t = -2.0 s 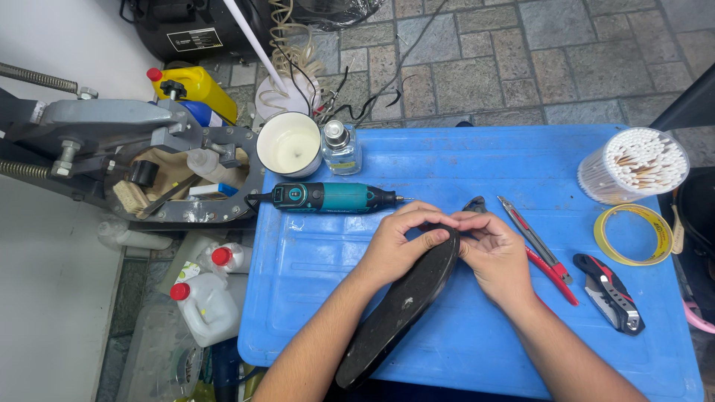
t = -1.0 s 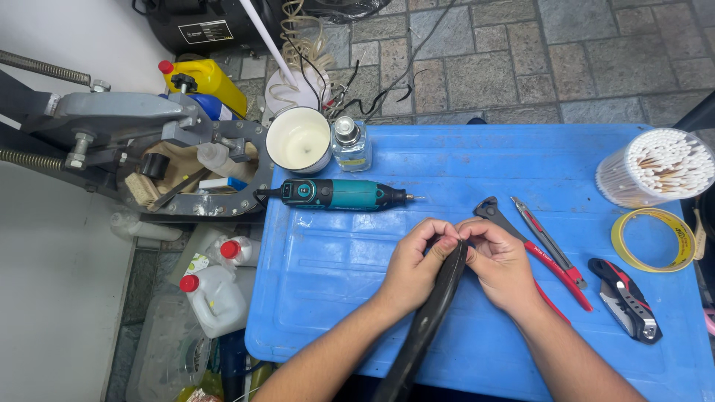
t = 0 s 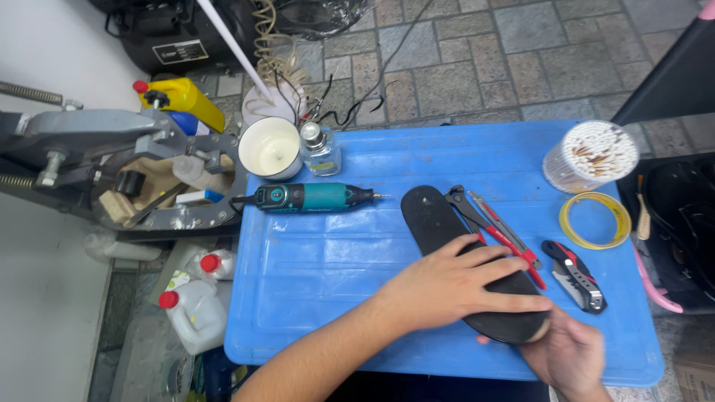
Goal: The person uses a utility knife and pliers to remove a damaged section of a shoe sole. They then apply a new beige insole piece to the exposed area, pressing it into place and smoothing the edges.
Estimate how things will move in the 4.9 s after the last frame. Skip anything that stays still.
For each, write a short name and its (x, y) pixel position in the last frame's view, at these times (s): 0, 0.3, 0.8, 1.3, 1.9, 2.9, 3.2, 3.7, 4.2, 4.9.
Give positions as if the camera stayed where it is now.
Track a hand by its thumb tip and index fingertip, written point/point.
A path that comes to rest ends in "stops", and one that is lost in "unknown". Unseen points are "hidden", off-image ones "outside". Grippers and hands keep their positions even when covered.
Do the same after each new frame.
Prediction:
black shoe insole with beige layer: (469, 262) (433, 223) (425, 216) (424, 213) (422, 213) (431, 209) (434, 210) (436, 212) (440, 210) (435, 212)
left hand: (487, 319)/(545, 305) (422, 282)/(467, 253) (435, 280)/(438, 261) (429, 278)/(433, 261) (412, 259)/(417, 257) (416, 266)/(421, 260) (412, 260)/(415, 260) (421, 263)/(420, 258) (423, 262)/(431, 253) (421, 258)/(423, 250)
right hand: (552, 321)/(505, 297) (479, 281)/(456, 266) (447, 268)/(428, 256) (433, 273)/(422, 280) (422, 269)/(407, 265) (428, 260)/(418, 267) (419, 266)/(418, 287) (429, 265)/(431, 287) (433, 257)/(431, 279) (421, 272)/(423, 282)

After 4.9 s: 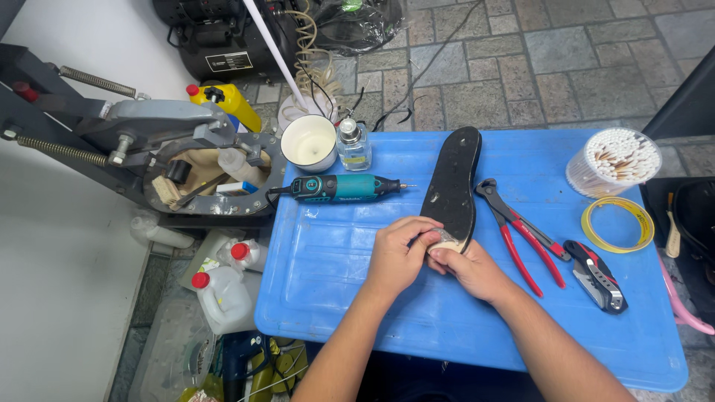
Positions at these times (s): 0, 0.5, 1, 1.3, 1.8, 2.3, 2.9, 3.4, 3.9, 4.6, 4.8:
black shoe insole with beige layer: (451, 191) (453, 182) (458, 188) (459, 192) (459, 190) (458, 192) (459, 196) (463, 196) (463, 193) stops
left hand: (436, 231)/(439, 225) (448, 243)/(454, 221) (448, 229)/(453, 224) (447, 227)/(452, 224) (462, 241)/(462, 225) (464, 248)/(467, 226) (449, 229)/(456, 226) (459, 226)/(464, 220) (457, 231)/(462, 223) (454, 218)/(455, 213) (455, 239)/(454, 217)
right hand: (436, 251)/(438, 261) (452, 247)/(446, 262) (455, 242)/(449, 261) (453, 247)/(455, 269) (454, 250)/(449, 265) (458, 258)/(449, 244) (455, 250)/(445, 256) (464, 245)/(450, 250) (461, 237)/(448, 233) (459, 239)/(447, 233) (475, 237)/(461, 227)

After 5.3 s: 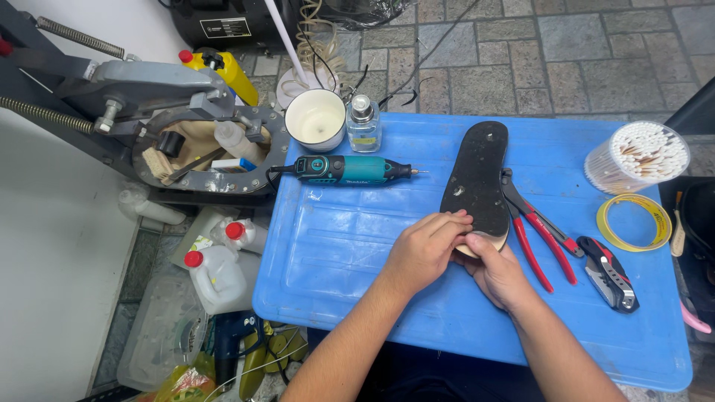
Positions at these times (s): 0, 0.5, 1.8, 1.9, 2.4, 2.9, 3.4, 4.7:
black shoe insole with beige layer: (477, 190) (471, 195) (458, 185) (455, 180) (448, 181) stops
left hand: (461, 234)/(463, 223) (456, 227)/(455, 223) (432, 240)/(429, 223) (427, 240)/(425, 220) (423, 232)/(420, 211) (404, 216)/(412, 208) (413, 229)/(413, 214) (410, 205)/(416, 199)
right hand: (473, 235)/(457, 221) (458, 252)/(441, 237) (419, 250)/(444, 233) (416, 238)/(441, 229) (424, 230)/(428, 229) (422, 217)/(428, 223) (409, 221)/(435, 231) (419, 215)/(425, 220)

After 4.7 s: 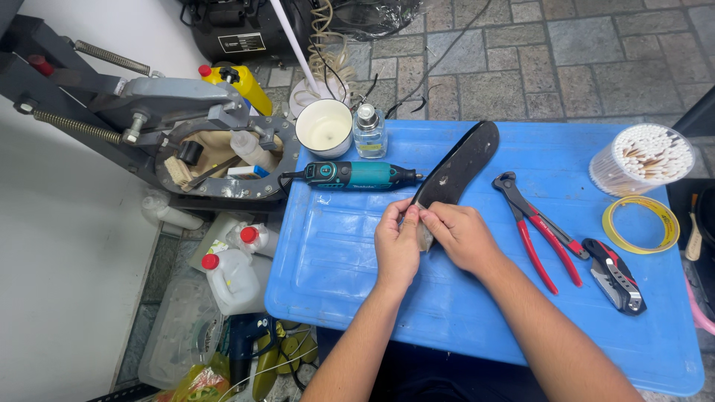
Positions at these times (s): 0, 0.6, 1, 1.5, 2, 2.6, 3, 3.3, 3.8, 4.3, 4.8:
black shoe insole with beige layer: (450, 180) (463, 209) (460, 211) (460, 211) (457, 209) (457, 207) (458, 206) (458, 203) (463, 188) (462, 177) (462, 174)
left hand: (412, 208)/(418, 201) (426, 238)/(424, 222) (448, 268)/(444, 245) (461, 253)/(455, 236) (457, 246)/(449, 237) (465, 266)/(454, 228) (459, 268)/(450, 221) (461, 261)/(450, 229) (466, 233)/(457, 225) (464, 210)/(458, 200) (460, 197)/(452, 190)
right hand: (421, 217)/(427, 221) (451, 273)/(444, 237) (458, 262)/(454, 242) (459, 250)/(457, 241) (461, 258)/(466, 244) (460, 246)/(457, 225) (457, 242)/(458, 224) (458, 238)/(459, 219) (483, 232)/(492, 215) (465, 229)/(453, 222) (465, 229)/(453, 222)

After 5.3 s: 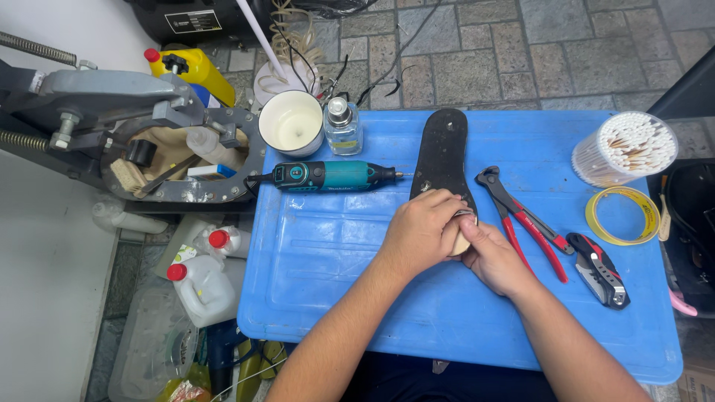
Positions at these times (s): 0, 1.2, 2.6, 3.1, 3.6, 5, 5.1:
black shoe insole with beige layer: (442, 183) (439, 177) (464, 184) stops
left hand: (465, 217)/(465, 208) (458, 201)/(453, 199) (461, 225)/(464, 212) (452, 207)/(449, 205) (455, 228)/(461, 211) (473, 204)/(464, 200) (475, 206)/(467, 200)
right hand: (470, 222)/(442, 231) (457, 226)/(440, 245) (463, 234)/(445, 240) (452, 240)/(440, 245) (454, 242)/(442, 254) stops

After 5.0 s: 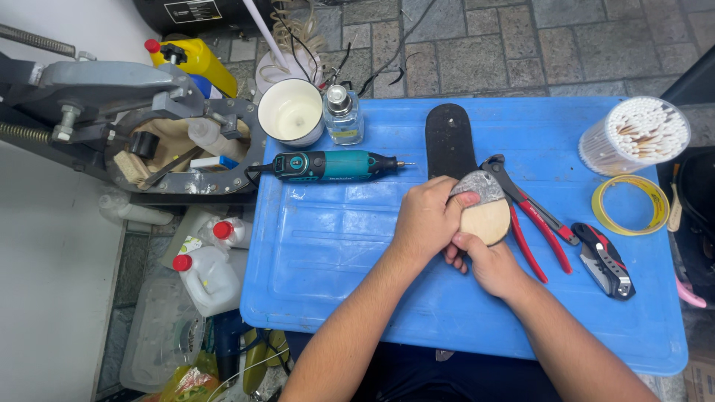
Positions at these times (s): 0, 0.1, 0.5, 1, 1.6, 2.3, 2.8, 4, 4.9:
black shoe insole with beige layer: (458, 174) (462, 178) (449, 180) (447, 181) (445, 184) (447, 185) (448, 187) (444, 184) (441, 193)
left hand: (474, 197)/(465, 193) (476, 199)/(468, 193) (466, 225)/(468, 204) (449, 201)/(454, 197) (465, 225)/(468, 208) (455, 216)/(461, 205) (457, 228)/(473, 217) (466, 224)/(461, 212) (462, 237)/(453, 219)
right hand: (459, 238)/(451, 251) (456, 239)/(447, 247) (472, 232)/(456, 227) (462, 240)/(446, 233) (463, 245)/(451, 236) (467, 233)/(449, 225) (468, 234)/(453, 229) (470, 233)/(454, 233) (461, 242)/(459, 220)

